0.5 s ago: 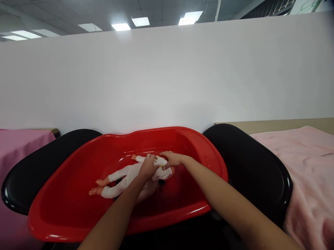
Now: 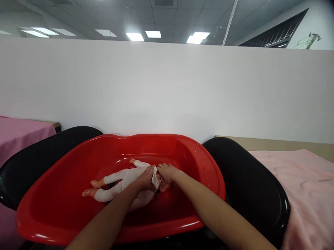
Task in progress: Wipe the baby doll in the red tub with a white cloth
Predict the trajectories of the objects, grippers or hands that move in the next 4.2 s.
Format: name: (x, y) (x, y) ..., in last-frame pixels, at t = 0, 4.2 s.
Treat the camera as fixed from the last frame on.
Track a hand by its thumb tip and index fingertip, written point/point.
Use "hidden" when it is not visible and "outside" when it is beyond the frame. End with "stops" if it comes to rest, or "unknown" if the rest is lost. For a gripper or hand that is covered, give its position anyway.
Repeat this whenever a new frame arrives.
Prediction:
right hand: (162, 191)/(155, 170) (166, 184)/(162, 169)

